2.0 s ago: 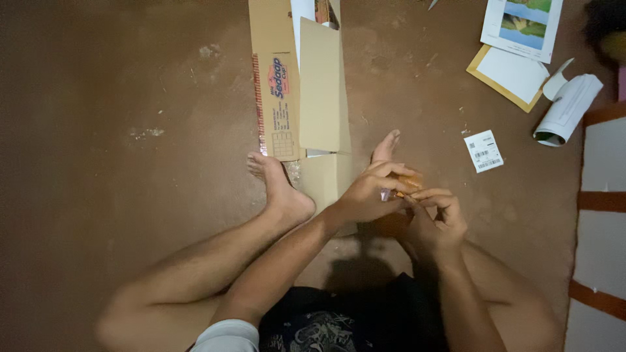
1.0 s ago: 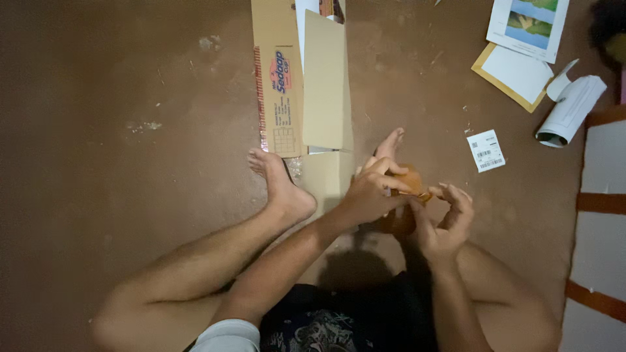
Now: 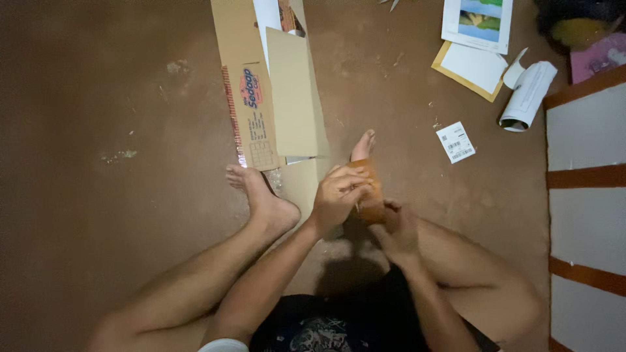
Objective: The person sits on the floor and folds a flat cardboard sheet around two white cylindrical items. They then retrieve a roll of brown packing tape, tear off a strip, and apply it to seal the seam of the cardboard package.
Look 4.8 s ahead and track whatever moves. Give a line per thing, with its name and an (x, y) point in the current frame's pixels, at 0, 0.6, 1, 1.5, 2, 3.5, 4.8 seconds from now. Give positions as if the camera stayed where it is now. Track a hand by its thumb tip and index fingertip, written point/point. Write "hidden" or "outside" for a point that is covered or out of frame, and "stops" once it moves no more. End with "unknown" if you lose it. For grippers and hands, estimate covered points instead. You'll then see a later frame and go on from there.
brown packing tape roll: (368, 194) (350, 192) (364, 200) (369, 219) (367, 215) (410, 242) (383, 195)
strip of brown tape: hidden hidden (320, 190) (293, 204) (276, 212) hidden (180, 227)
left hand: (370, 188)/(369, 185) (328, 173)/(332, 167) (303, 177)/(302, 171) (248, 187)/(252, 178) (204, 202)/(207, 199) (228, 160)/(231, 175) (107, 209)/(118, 191)
right hand: (377, 215)/(388, 197) (347, 222)/(356, 199) (359, 229)/(370, 204) (361, 245)/(379, 208) (357, 232)/(382, 218) (345, 231)/(354, 203) (376, 221)/(380, 202)

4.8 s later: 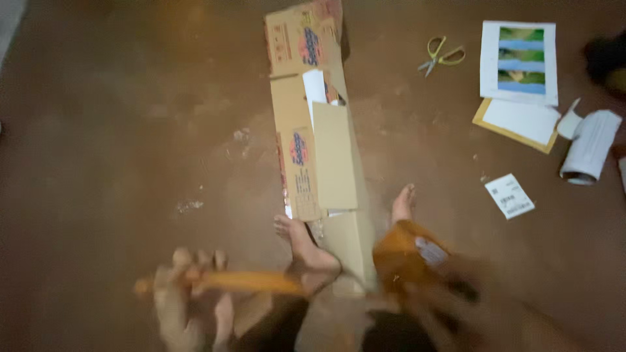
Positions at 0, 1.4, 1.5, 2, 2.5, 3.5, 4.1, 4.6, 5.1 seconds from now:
brown packing tape roll: (416, 262) hidden hidden hidden hidden (515, 269) (478, 187) (479, 196) (479, 196)
strip of brown tape: (230, 282) hidden hidden hidden hidden hidden (208, 197) (253, 219) (305, 244)
left hand: (177, 264)/(186, 249) (301, 223)/(275, 222) (308, 225)/(272, 215) (289, 222)/(278, 230) (292, 221)/(275, 227) (287, 204)/(300, 199) (192, 193)/(192, 191) (247, 220)/(244, 220) (311, 246)/(310, 241)
right hand: (409, 288)/(413, 269) (411, 188)/(413, 195) (404, 190)/(410, 197) (381, 198)/(414, 190) (414, 188)/(417, 198) (402, 219)/(420, 182) (445, 186)/(463, 170) (394, 219)/(406, 202) (346, 271)/(339, 252)

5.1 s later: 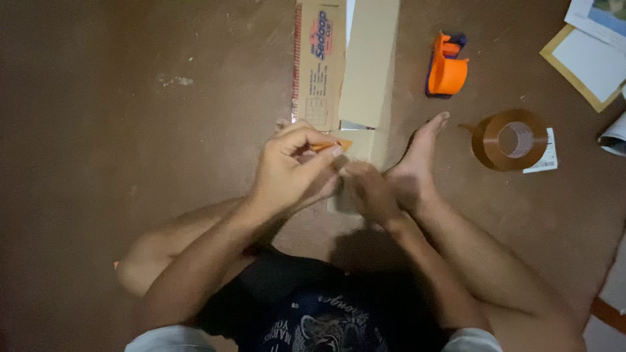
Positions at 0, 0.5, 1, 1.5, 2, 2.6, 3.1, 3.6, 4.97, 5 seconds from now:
left hand: (337, 150)/(337, 144) (309, 130)/(310, 126) (309, 148)/(310, 143) (310, 152)/(307, 146) (313, 152)/(307, 148) (312, 148)/(311, 143) stops
right hand: (348, 186)/(346, 166) (359, 159)/(357, 156) (349, 152)/(357, 154) (346, 149)/(354, 149) (344, 150)/(357, 146) (349, 148)/(357, 144) (351, 144)/(359, 140) (342, 151)/(366, 142) (345, 174)/(348, 153) (345, 174)/(348, 153)

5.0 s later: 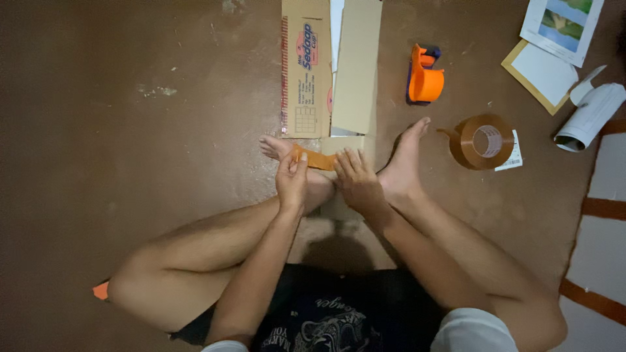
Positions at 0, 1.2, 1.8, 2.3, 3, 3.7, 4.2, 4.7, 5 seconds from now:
strip of brown tape: (319, 160) (313, 160) (317, 164) (318, 166) (324, 165) (328, 163) (333, 162) (336, 162) (340, 161)
left hand: (303, 156)/(299, 150) (305, 157)/(288, 143) (301, 167)/(274, 149) (322, 190)/(317, 188) (325, 183)/(328, 184) (321, 165)/(329, 172) (321, 162)/(339, 160) (324, 168)/(343, 167) (327, 168)/(343, 168)
right hand: (335, 179)/(338, 159) (324, 184)/(324, 161) (327, 185)/(326, 164) stops

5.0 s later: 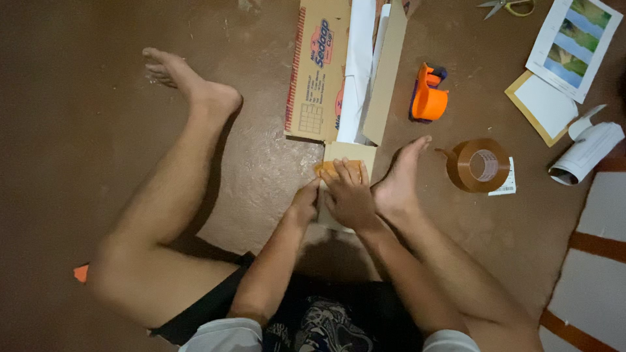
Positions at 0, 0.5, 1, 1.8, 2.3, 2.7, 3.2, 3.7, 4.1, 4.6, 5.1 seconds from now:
folded printed cardboard sheet: (345, 73) (345, 73) (344, 74) (345, 74) (346, 74) (347, 75) (348, 75) (345, 77) (341, 78) (338, 80) (336, 82)
left hand: (321, 174)/(337, 176) (326, 174)/(334, 180) (308, 176)/(306, 165) (311, 174)/(322, 166) (317, 165)/(341, 169) (318, 160)/(343, 169) (321, 153)/(350, 164) (312, 165)/(336, 173) (316, 159)/(342, 170) (332, 171)/(328, 176) (324, 177)/(314, 161)
right hand: (326, 193)/(324, 171) (326, 194)/(323, 171) (325, 194)/(323, 171) (326, 195)/(324, 171) (328, 196)/(325, 173) (329, 197)/(325, 173) (331, 196)/(328, 173) (328, 197)/(325, 174) (329, 193)/(328, 175) (342, 180)/(363, 164) (339, 179)/(359, 165)

